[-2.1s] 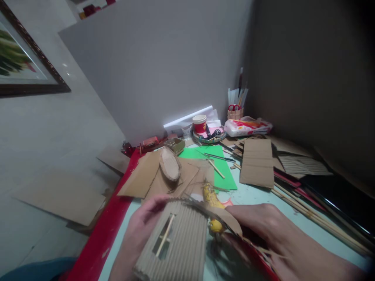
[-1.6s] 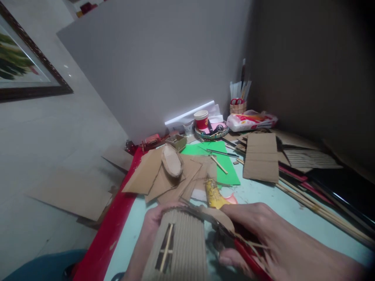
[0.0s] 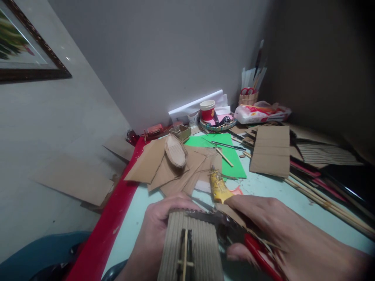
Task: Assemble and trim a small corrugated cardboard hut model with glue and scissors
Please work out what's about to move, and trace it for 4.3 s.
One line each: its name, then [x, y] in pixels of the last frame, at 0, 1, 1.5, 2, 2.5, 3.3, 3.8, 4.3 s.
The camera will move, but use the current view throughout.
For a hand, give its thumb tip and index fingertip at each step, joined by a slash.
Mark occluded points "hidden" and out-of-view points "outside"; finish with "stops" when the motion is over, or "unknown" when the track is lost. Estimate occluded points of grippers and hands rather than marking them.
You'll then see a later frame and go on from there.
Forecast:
corrugated cardboard hut: [190, 248] [181, 243] [201, 249] [199, 250] [196, 251] [197, 252] [195, 255] [201, 259]
large red-handled scissors: [243, 237] [243, 235] [243, 240] [244, 240] [243, 245] [241, 245] [244, 250] [241, 248]
curved cardboard offcut: [231, 214] [229, 213] [245, 229] [245, 233] [246, 243] [244, 240] [243, 246] [240, 245]
left hand: [207, 222]/[206, 215] [192, 218]/[194, 207] [215, 228]/[215, 222] [208, 226]/[209, 224] [205, 223]/[209, 231] [213, 228]/[209, 231] [204, 228]/[209, 241] [213, 231]/[212, 249]
right hand: [225, 243]/[234, 238] [226, 259]/[227, 237] [231, 251]/[213, 200] [229, 247]/[236, 249] [253, 253]/[244, 254] [232, 242]/[232, 235] [254, 257]/[249, 264] [244, 251]/[235, 251]

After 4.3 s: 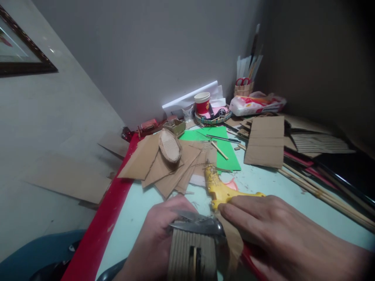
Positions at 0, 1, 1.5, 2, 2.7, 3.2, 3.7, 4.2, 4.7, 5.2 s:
corrugated cardboard hut: [193, 254] [198, 262] [180, 248] [174, 239] [199, 258] [200, 260] [197, 249] [164, 201] [168, 176] [182, 197]
large red-handled scissors: [234, 240] [237, 249] [256, 218] [247, 229] [236, 241] [238, 245] [239, 234] [259, 194] [252, 182] [249, 174]
curved cardboard offcut: [233, 238] [239, 247] [248, 203] [245, 218] [241, 238] [242, 244] [238, 235] [250, 183] [245, 173] [241, 171]
left hand: [205, 226]/[204, 244] [207, 236]/[202, 245] [205, 235]/[211, 234] [186, 218]/[189, 212] [204, 221]/[216, 241] [206, 225]/[214, 242] [203, 226]/[208, 238] [173, 188]/[176, 178] [168, 177]/[170, 168] [162, 178]/[171, 167]
right hand: [237, 243]/[228, 244] [239, 246]/[233, 253] [242, 202]/[241, 218] unknown

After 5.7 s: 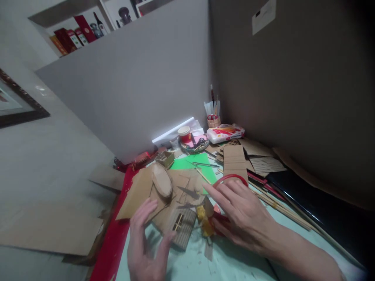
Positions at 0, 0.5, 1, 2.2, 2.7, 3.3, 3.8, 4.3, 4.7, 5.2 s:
corrugated cardboard hut: [181, 226] [181, 226] [181, 226] [181, 226] [181, 226] [181, 226] [181, 223] [168, 227] [169, 242] [170, 221]
large red-handled scissors: [216, 200] [226, 224] [213, 255] [208, 225] [221, 200] [226, 194] [227, 190] stops
curved cardboard offcut: [207, 207] [198, 234] outside hidden hidden hidden hidden hidden hidden hidden
left hand: [168, 227]/[157, 207] [184, 234]/[184, 233] [176, 268]/outside unknown
right hand: [214, 208]/[203, 183] [214, 230]/[201, 206] [216, 256]/[192, 240] [210, 229]/[197, 201] [218, 205]/[208, 178] [224, 194]/[227, 188] [229, 197]/[229, 190] [229, 195]/[230, 191] [211, 224]/[197, 196] [182, 228]/[170, 206]

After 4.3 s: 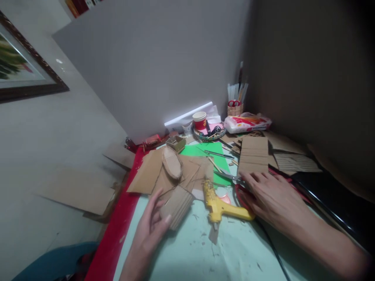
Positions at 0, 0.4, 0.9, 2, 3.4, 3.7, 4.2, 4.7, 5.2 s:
corrugated cardboard hut: [177, 207] [177, 220] [180, 202] [165, 154] [168, 156] [169, 159] [174, 156] [185, 179] [187, 188]
cardboard boat hull: [172, 163] [172, 163] [172, 163] [168, 168] [165, 170] [165, 170] [173, 173] [185, 201] [182, 195]
left hand: [168, 210]/[159, 191] [157, 212]/[170, 200] [159, 182]/[176, 183] [174, 180]/[172, 169] [167, 177]/[168, 175] [166, 177]/[167, 175] [162, 178]/[162, 170] [169, 196]/[168, 173] [174, 201]/[172, 178]
right hand: [242, 188]/[243, 184] [222, 212]/[209, 184] [191, 210]/[180, 188] [168, 157]/[172, 151] [170, 160]/[171, 152] [170, 162]/[172, 154] [173, 165]/[175, 157] [187, 203]/[191, 166] [199, 191]/[196, 178]

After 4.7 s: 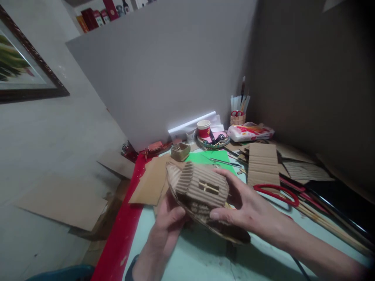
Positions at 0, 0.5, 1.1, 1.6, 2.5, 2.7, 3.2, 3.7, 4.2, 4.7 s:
corrugated cardboard hut: [203, 187] [208, 196] [211, 196] [212, 196] [211, 200] [211, 199] [204, 197] [199, 203] [200, 213] [200, 215]
cardboard boat hull: [202, 212] [198, 206] [198, 209] [200, 208] [195, 206] [195, 205] [199, 207] [201, 234] [198, 242] [193, 244]
left hand: [186, 206]/[181, 181] [194, 212]/[185, 186] [202, 212]/[184, 181] [198, 212]/[184, 181] unknown
right hand: [210, 214]/[206, 173] [222, 200]/[217, 185] [217, 206]/[209, 181] [217, 203]/[209, 179] [222, 213]/[213, 187] [220, 211]/[209, 182] [215, 212]/[204, 179] [225, 203]/[206, 171] [207, 218]/[192, 188] [214, 227]/[199, 180]

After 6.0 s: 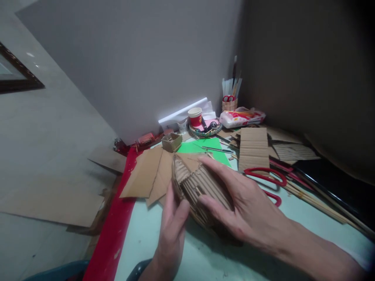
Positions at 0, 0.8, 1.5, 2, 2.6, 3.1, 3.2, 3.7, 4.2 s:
corrugated cardboard hut: [205, 194] [208, 192] [207, 191] [202, 198] [197, 199] [191, 209] [191, 210] [192, 214] [193, 220]
cardboard boat hull: [202, 209] [201, 203] [199, 202] [196, 207] [200, 231] [193, 241] [194, 243] [195, 245] [195, 248]
left hand: [185, 194]/[177, 171] [192, 199]/[184, 174] [193, 198]/[186, 174] [184, 196]/[188, 180] [184, 190]/[189, 183] [170, 185]/[190, 183] [169, 186]/[191, 184] [172, 184]/[193, 181] [174, 188]/[191, 183]
right hand: [203, 193]/[197, 158] [207, 195]/[199, 159] [207, 195]/[199, 161] [197, 211]/[194, 166] [197, 239]/[186, 170] [190, 249]/[183, 177] [190, 251]/[183, 178] [188, 257]/[182, 182] [186, 268]/[180, 187]

